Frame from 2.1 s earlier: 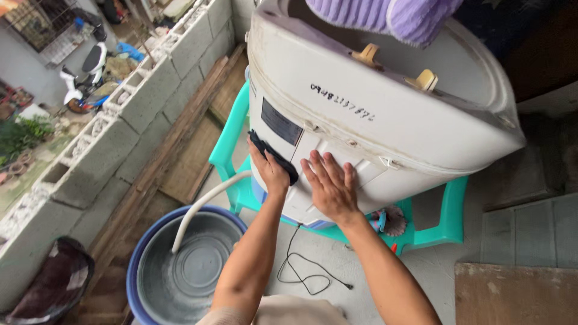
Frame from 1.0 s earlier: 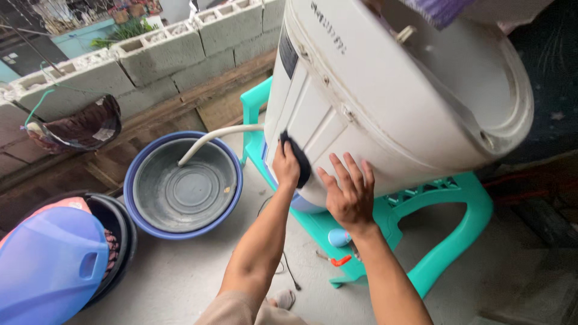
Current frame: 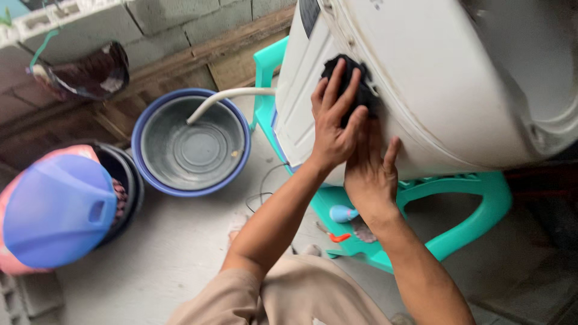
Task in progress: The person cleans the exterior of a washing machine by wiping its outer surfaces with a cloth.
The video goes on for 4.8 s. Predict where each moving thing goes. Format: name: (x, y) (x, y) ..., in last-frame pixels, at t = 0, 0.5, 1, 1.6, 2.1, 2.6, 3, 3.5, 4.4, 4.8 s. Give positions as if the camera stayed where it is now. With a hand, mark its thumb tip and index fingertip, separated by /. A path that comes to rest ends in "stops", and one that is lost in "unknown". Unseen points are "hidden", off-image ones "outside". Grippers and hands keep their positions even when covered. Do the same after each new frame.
black cloth: (350, 87) (326, 129) (333, 131) (318, 159) (319, 146) (341, 115) (302, 131) (292, 143) (333, 72) (285, 117)
left hand: (349, 114)/(347, 87) (323, 122)/(317, 104) (297, 141)/(279, 124) (254, 176)/(255, 171) (248, 172)/(246, 165) (268, 182)/(255, 167) (244, 187)/(231, 176) (216, 196)/(205, 188) (259, 184)/(246, 163) (245, 197)/(231, 180)
right hand: (353, 158)/(354, 127) (366, 187)/(352, 161) (322, 174)/(315, 143) (325, 178)/(315, 154) (328, 165)/(314, 143) (330, 142)/(333, 111) (303, 152)/(301, 121) (293, 158)/(285, 135) (313, 107)/(319, 71) (289, 131)/(282, 108)

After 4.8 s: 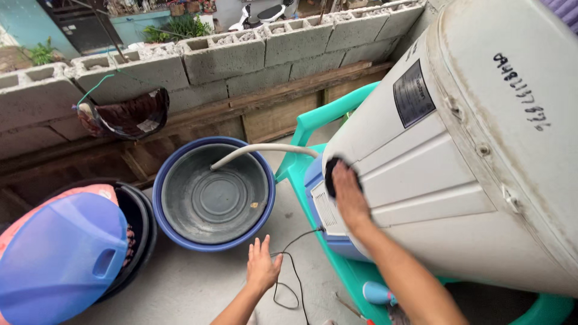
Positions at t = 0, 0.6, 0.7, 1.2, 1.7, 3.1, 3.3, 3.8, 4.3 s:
black cloth: (340, 176) (333, 167) (348, 134) (343, 138) (335, 166) (495, 207) (415, 253) outside (467, 204)
left hand: (281, 258)/(267, 236) (307, 193)/(309, 171) (301, 190)/(303, 169) (277, 188)/(274, 172) (276, 209)/(273, 188) (366, 246)/(345, 227) (376, 264)/(352, 247) (375, 252)/(350, 239) (367, 239)/(346, 223)
right hand: (342, 191)/(338, 166) (333, 183)/(331, 159) (341, 158)/(343, 133) (340, 161)/(342, 135) (334, 187)/(332, 160) (468, 245)/(475, 215) (425, 269)/(406, 250) (532, 232)/outside (447, 242)/(461, 206)

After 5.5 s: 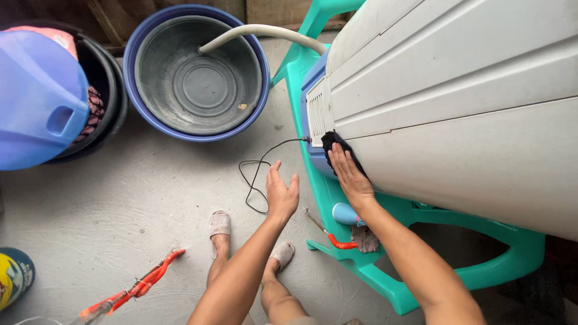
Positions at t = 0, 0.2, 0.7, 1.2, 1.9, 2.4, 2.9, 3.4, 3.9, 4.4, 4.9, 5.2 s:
black cloth: (340, 152) (365, 149) (366, 158) outside (414, 147) (380, 162) (464, 158) (480, 127) (347, 157) (330, 167) (337, 176) (329, 175)
left hand: (296, 178)/(279, 164) (300, 177)/(281, 163) (341, 167)/(318, 146) (372, 165)/(337, 145) (407, 177)/(382, 139) (388, 140)/(365, 120) (490, 177)/(462, 131) (486, 138)/(435, 90) (344, 142)/(331, 130) (325, 161)/(315, 156) (325, 165)/(321, 165) (320, 179)/(317, 166)
right hand: (342, 170)/(333, 147) (373, 173)/(363, 144) (372, 177)/(362, 149) (507, 173)/outside (408, 176)/(415, 144) (485, 186)/(526, 152) (532, 201)/outside (464, 199)/(496, 159) (398, 154)/(399, 120) (361, 139)/(355, 113) (347, 148)/(340, 120) (345, 150)/(337, 121)

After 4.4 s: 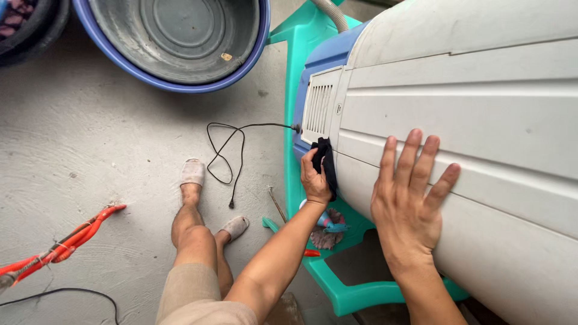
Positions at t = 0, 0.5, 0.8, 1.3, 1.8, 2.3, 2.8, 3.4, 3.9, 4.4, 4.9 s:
black cloth: (326, 166) (330, 175) (321, 171) (303, 153) (319, 113) (336, 139) (429, 179) outside outside (557, 26) outside
left hand: (323, 158)/(313, 148) (320, 160)/(314, 158) (309, 173)/(310, 157) (307, 148)/(294, 149) (324, 119)/(319, 103) (347, 131)/(332, 109) (441, 187)/(437, 143) outside outside (576, 29)/outside outside
right hand: (392, 168)/(396, 135) (367, 167)/(371, 132) (365, 170)/(368, 134) (369, 174)/(373, 137) (370, 176)/(382, 143) (476, 251)/(529, 202) (572, 288)/outside unknown

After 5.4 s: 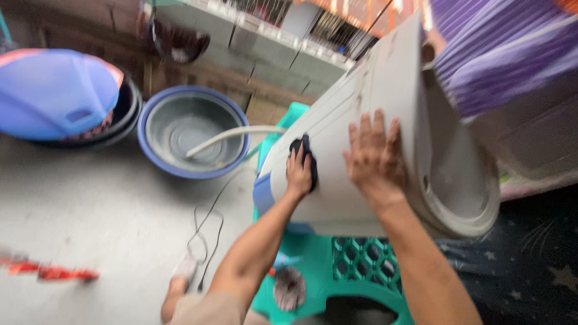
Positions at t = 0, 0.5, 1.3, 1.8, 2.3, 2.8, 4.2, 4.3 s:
black cloth: (304, 161) (286, 201) (247, 197) (264, 175) (264, 194) (264, 189) (279, 162) (278, 159)
left hand: (313, 157)/(306, 141) (295, 199)/(284, 184) (252, 197)/(248, 195) (268, 180)/(266, 172) (268, 195)/(267, 188) (267, 194)/(267, 186) (276, 171)/(278, 163) (276, 166)/(278, 159)
right hand: (346, 155)/(353, 125) (322, 205)/(326, 180) (260, 195)/(264, 178) (265, 191)/(273, 176) (273, 184)/(277, 168) (270, 186)/(276, 171) (269, 183)/(276, 167) (270, 182)/(277, 166)

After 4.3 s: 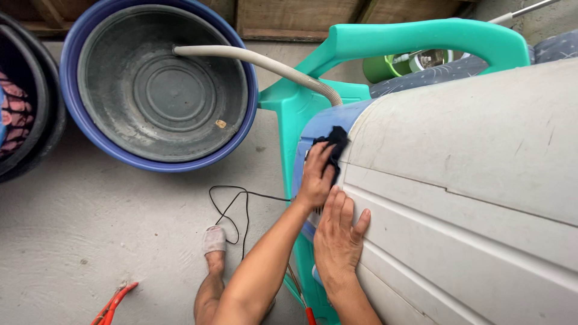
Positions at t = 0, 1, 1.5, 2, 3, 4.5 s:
black cloth: (331, 151) (299, 164) (313, 166) (350, 168) (556, 293) outside
left hand: (330, 168)/(330, 148) (306, 160)/(296, 151) (321, 169)/(311, 152) (358, 189)/(352, 163) (533, 319)/(559, 276) (417, 246)/(440, 224)
right hand: (331, 221)/(339, 190) (340, 226)/(340, 195) (341, 229)/(345, 200) (361, 233)/(370, 198) outside (452, 281)/(575, 280)

